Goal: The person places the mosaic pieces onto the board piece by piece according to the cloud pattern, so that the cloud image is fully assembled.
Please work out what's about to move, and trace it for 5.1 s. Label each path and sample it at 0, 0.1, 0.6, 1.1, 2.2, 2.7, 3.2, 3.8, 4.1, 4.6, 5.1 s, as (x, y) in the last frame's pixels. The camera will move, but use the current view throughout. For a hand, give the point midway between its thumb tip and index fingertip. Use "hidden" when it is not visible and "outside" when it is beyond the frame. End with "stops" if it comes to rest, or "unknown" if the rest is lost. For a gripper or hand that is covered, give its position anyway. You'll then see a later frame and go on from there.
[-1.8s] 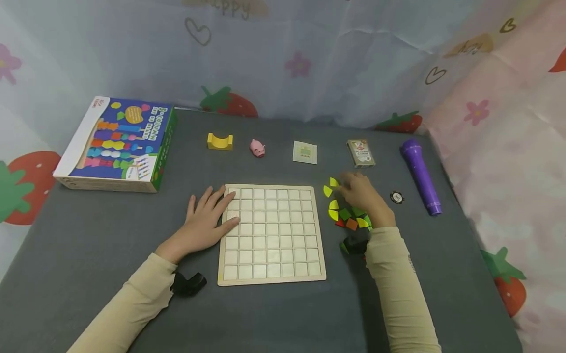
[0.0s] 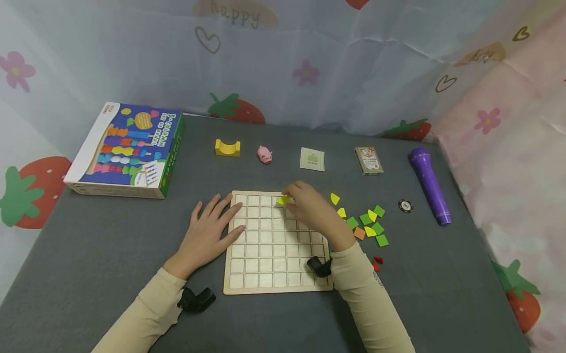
yellow quarter-circle tile: (283, 200) (278, 204) (265, 212) stops
yellow quarter-circle tile: (335, 199) (335, 199) (335, 199) (335, 199) (335, 199) (335, 199) (334, 199) (338, 200) (337, 200) (333, 197) (300, 207)
right hand: (281, 200) (276, 203) (264, 211) (265, 211) (274, 208) (326, 193) (326, 196) (328, 198) (329, 199) (324, 198) (295, 209)

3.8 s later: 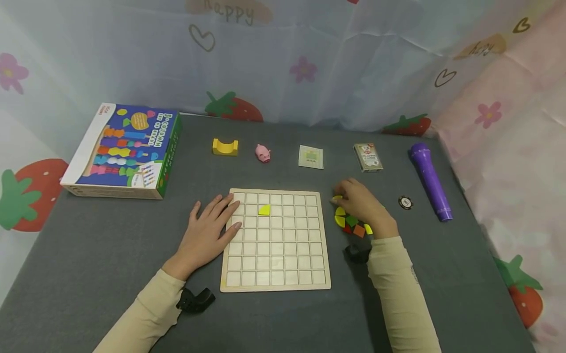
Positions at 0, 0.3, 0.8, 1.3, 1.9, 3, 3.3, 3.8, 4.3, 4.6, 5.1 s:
yellow quarter-circle tile: (337, 198) (337, 198) (332, 195) (299, 206) (290, 209) stops
orange square tile: (358, 231) (358, 231) (358, 231) (358, 231) (358, 231) (358, 231) (358, 231) (358, 229) (359, 229) (360, 228) (333, 215)
right hand: (327, 196) (328, 197) (323, 196) (294, 207) (284, 210) (283, 209) (305, 204) (346, 223) (348, 228) (349, 229) (324, 218)

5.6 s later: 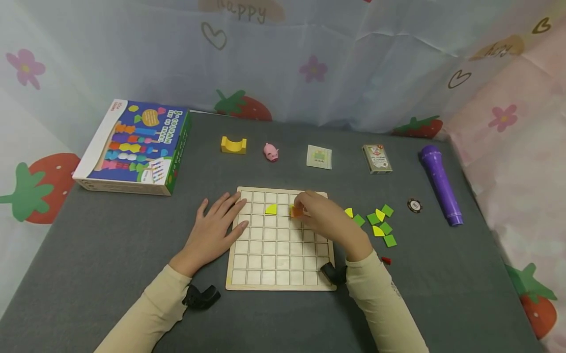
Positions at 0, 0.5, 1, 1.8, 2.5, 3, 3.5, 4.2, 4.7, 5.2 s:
orange square tile: (296, 211) (286, 209) stops
yellow quarter-circle tile: (348, 212) (348, 212) (348, 212) (348, 212) (348, 212) (348, 212) (347, 213) (343, 207) (315, 219) (309, 222)
right hand: (293, 213) (281, 210) (280, 209) (288, 209) (297, 209) (342, 207) (338, 209) (334, 207) (310, 221) (304, 222)

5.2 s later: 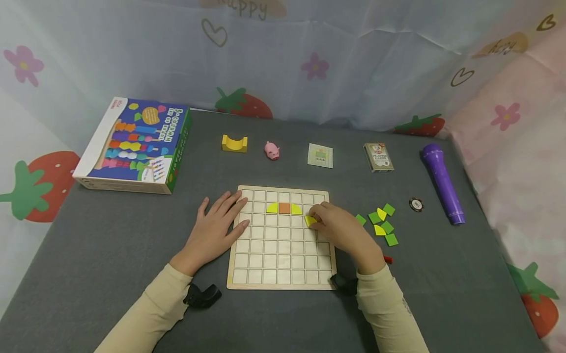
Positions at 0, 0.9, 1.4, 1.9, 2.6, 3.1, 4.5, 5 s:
yellow quarter-circle tile: (379, 230) (379, 230) (379, 230) (379, 230) (365, 235) (361, 234) (311, 233) (309, 233)
right hand: (305, 221) (303, 220) (357, 216) (368, 227) (355, 233) (350, 233) (309, 231) (306, 231)

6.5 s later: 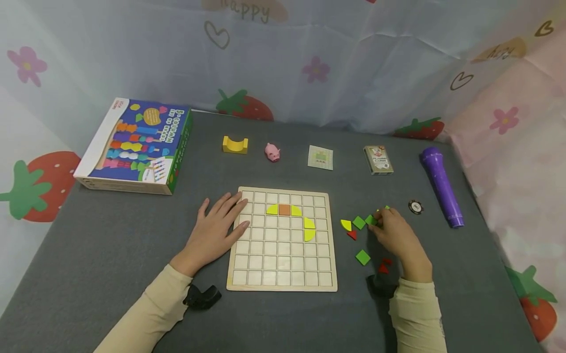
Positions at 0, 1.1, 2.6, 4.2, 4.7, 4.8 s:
green square tile: (371, 220) (312, 222) (297, 223) stops
green square tile: (359, 223) (359, 223) (359, 223) (347, 219) (312, 228) (308, 231)
right hand: (362, 221) (311, 222) (297, 220) (340, 218) (308, 228) (304, 230)

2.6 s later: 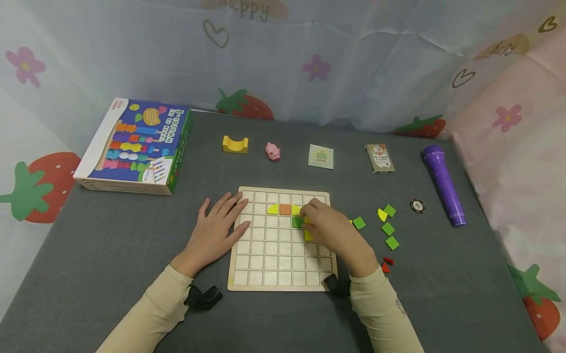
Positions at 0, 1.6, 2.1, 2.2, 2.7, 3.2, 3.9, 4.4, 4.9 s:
green square tile: (359, 223) (348, 218) (312, 228) (309, 231) (299, 235) stops
right hand: (298, 220) (341, 217) (308, 228) (305, 230) (297, 233) (296, 234) (371, 208) (378, 210) (380, 205)

